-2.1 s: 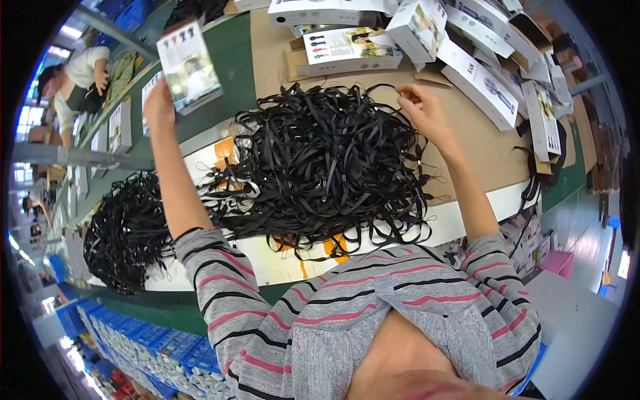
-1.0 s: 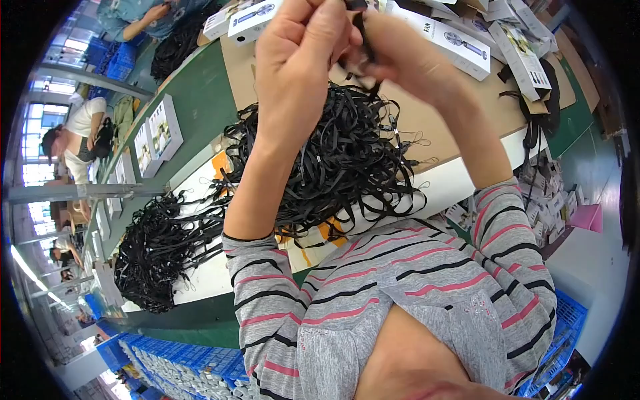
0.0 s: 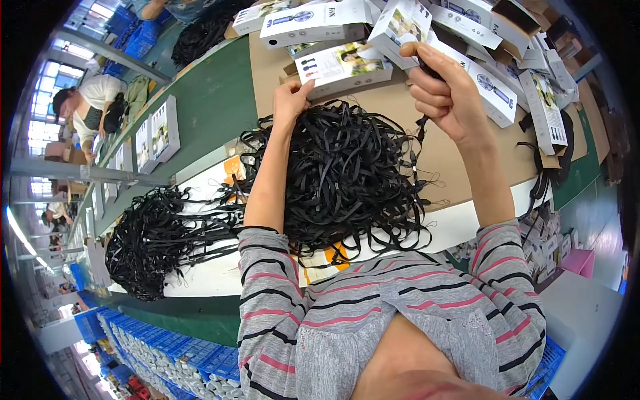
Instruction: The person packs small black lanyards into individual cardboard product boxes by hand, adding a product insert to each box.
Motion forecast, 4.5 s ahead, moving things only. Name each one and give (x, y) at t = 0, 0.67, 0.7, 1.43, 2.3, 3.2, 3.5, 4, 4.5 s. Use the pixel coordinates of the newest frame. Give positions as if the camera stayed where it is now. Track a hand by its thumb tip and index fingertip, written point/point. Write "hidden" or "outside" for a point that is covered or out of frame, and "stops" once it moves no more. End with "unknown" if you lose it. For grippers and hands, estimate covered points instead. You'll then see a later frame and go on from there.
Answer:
white fan product box: (340, 67) (363, 188) (358, 190) (330, 98) (199, 101) (182, 124) stops
white fan product box: (399, 30) (399, 30) (399, 30) (399, 30) (399, 30) (399, 30) (399, 30) (399, 30) (412, 56)
black lanyard: (425, 72) (350, 117) (347, 118) hidden hidden hidden hidden hidden hidden
black lanyard: hidden hidden hidden hidden (364, 101) (357, 68) (304, 114) (478, 81) (484, 117)
left hand: (313, 82)/(306, 87) (340, 156)/(332, 146) (340, 158)/(332, 148) (332, 163)/(317, 118) (187, 105)/(188, 102) (338, 103)/(354, 108) (200, 59)/(236, 74) (392, 80)/(380, 71) (386, 77)/(374, 59)
right hand: (429, 50)/(404, 54) (304, 48)/(299, 59) (310, 76)/(306, 74) (355, 3)/(346, 16) (355, 90)/(360, 96) unknown

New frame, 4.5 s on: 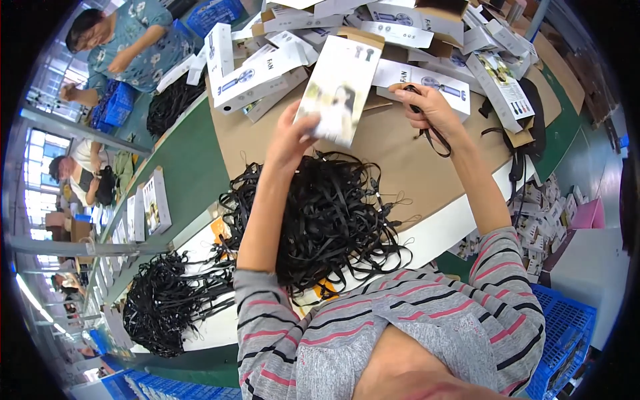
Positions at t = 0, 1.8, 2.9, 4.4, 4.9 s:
white fan product box: (338, 88) (256, 290) (235, 272) (153, 215) (153, 215)
black lanyard: (426, 122) hidden (194, 243) hidden hidden
left hand: (317, 118)/(307, 101) (272, 267)/(233, 251) (261, 269)/(197, 263) (184, 170)/(179, 164) (271, 179)/(285, 187)
right hand: (398, 91)/(391, 92) (252, 161)/(261, 165) (71, 198)/(95, 211) (291, 151)/(303, 147) unknown

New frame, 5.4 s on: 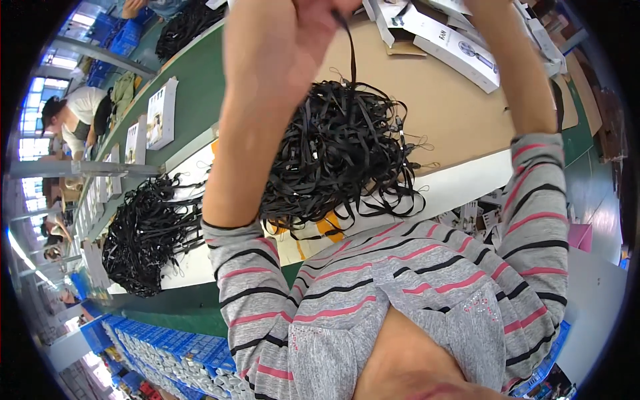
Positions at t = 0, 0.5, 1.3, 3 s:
white fan product box: (391, 23) (391, 23) (324, 49) (328, 96)
black lanyard: (349, 38) (453, 0) hidden outside
left hand: outside (336, 11)/(338, 21) (293, 14)/(299, 11) (340, 132)/(291, 88)

